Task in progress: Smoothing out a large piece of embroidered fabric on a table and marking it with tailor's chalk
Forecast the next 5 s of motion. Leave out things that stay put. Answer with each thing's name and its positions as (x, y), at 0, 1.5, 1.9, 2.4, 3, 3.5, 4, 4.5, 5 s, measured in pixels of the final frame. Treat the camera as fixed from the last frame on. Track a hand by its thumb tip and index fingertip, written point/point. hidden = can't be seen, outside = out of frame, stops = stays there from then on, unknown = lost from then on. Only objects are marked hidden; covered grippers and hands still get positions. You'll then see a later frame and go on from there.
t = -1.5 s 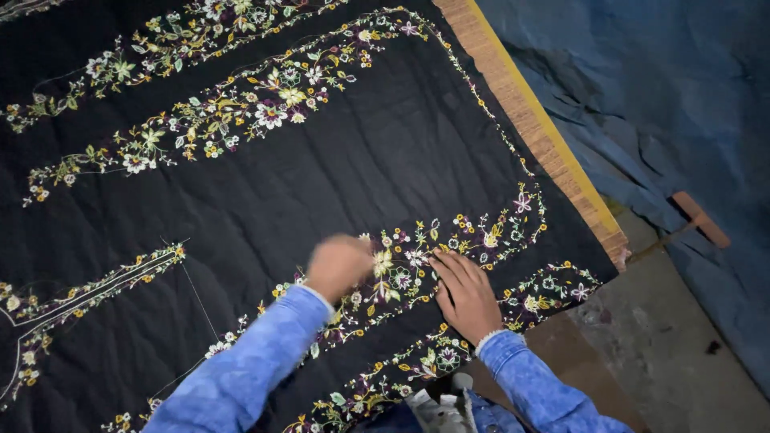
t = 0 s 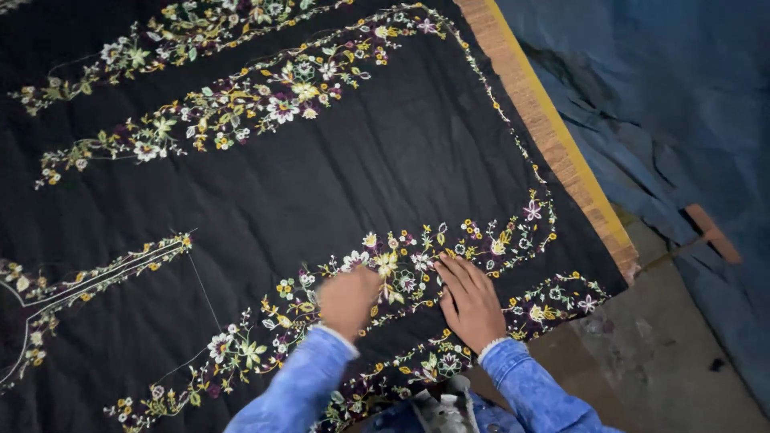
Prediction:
left hand: (368, 276)/(362, 291) (324, 210)/(315, 212) (386, 247)/(387, 248) (394, 253)/(387, 261) (304, 230)/(297, 249) (384, 266)/(386, 264) (392, 261)/(389, 258) (352, 275)/(354, 274) (380, 273)/(370, 268)

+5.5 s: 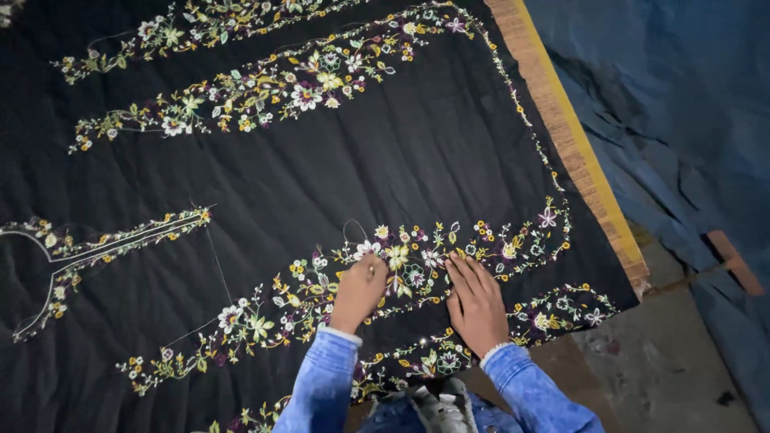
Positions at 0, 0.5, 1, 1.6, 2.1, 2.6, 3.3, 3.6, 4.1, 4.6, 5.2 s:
left hand: (382, 265)/(385, 275) (369, 260)/(362, 276) (381, 263)/(383, 265) (389, 264)/(385, 270) (384, 263)/(389, 269) (388, 259)/(386, 269) (401, 265)/(382, 262) (373, 261)/(379, 266) (383, 265)/(384, 263) (340, 295)/(345, 286) (379, 285)/(382, 279)

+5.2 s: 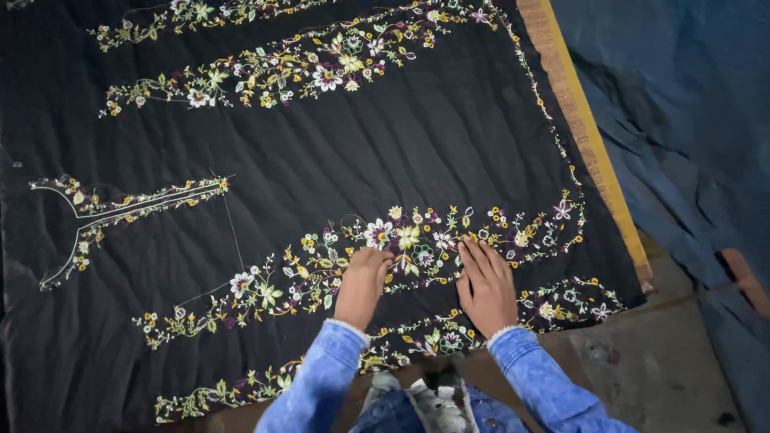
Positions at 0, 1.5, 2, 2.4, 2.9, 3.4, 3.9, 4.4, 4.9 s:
left hand: (389, 262)/(392, 257) (381, 260)/(382, 241) (399, 253)/(403, 257) (316, 279)/(318, 273) (102, 363)/(103, 354) outside outside (166, 341)/(171, 331) (272, 319)/(271, 317)
right hand: (466, 272)/(459, 245) (462, 273)/(454, 245) (463, 272)/(454, 244) (463, 271)/(456, 243) (371, 288)/(367, 263) (361, 293)/(364, 269) (359, 293)/(360, 270) (368, 294)/(364, 271) (372, 299)/(373, 273)

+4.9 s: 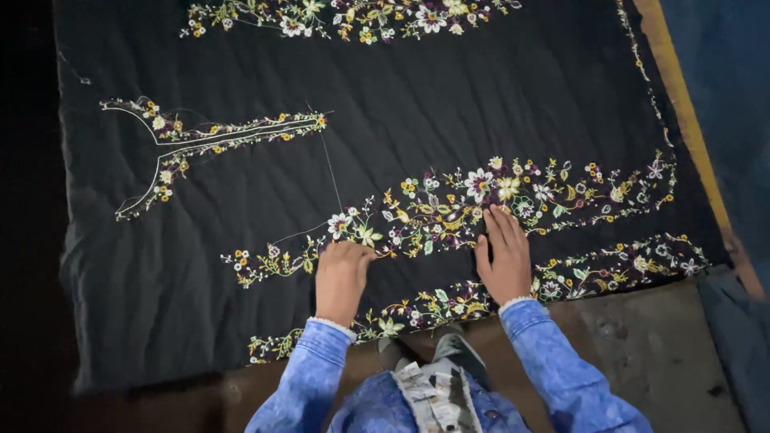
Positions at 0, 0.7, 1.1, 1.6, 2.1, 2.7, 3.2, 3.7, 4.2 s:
left hand: (375, 255)/(372, 254) (368, 266)/(374, 262) (306, 252)/(307, 253) (318, 236)/(316, 237) (316, 224)/(316, 224) (233, 275)/(238, 280) (247, 248)/(252, 254) (173, 267)/(183, 267) (199, 273)/(203, 275)
right hand: (482, 237)/(485, 211) (480, 236)/(483, 211) (480, 238)/(483, 211) (479, 239)/(483, 211) (482, 239)/(484, 212) (447, 241)/(455, 212) (414, 245)/(421, 220) stops

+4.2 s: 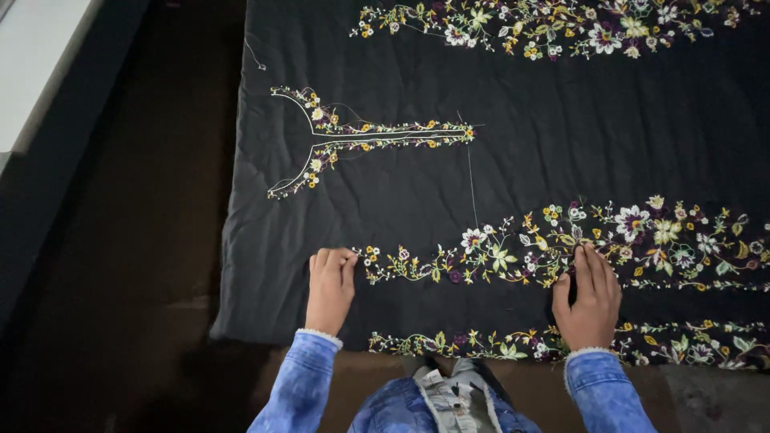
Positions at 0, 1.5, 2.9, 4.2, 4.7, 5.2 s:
left hand: (349, 261)/(353, 264) (377, 285)/(374, 288) (355, 249)/(357, 253) (113, 268)/(122, 267) (280, 248)/(288, 252) (476, 229)/(487, 226)

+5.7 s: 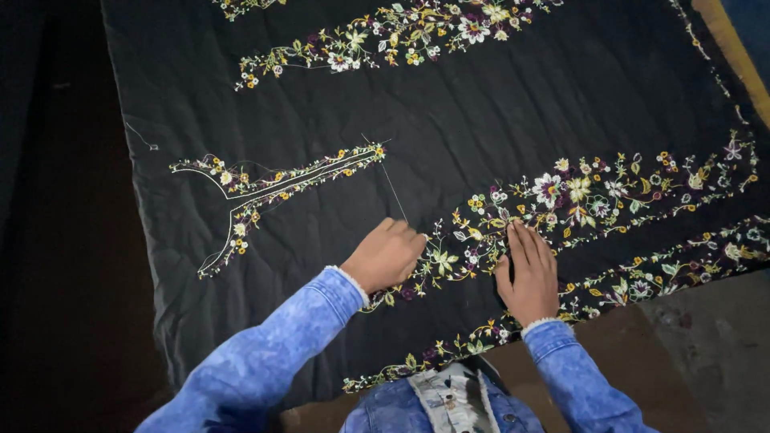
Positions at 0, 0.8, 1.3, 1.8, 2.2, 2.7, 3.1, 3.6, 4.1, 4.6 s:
left hand: (414, 257)/(414, 249) (425, 267)/(423, 256) (355, 185)/(354, 180) (381, 145)/(384, 147) (329, 147)/(329, 147) (432, 248)/(435, 245) (430, 259)/(422, 253) (457, 255)/(442, 241) (449, 259)/(449, 254) (436, 268)/(437, 272)
right hand: (504, 257)/(510, 227) (503, 257)/(509, 225) (504, 257)/(511, 225) (506, 255)/(513, 223) (507, 255)/(514, 221) (506, 259)/(514, 225) (509, 259)/(516, 227) (510, 258)/(516, 226) (485, 247)/(472, 217) (468, 249)/(440, 234)

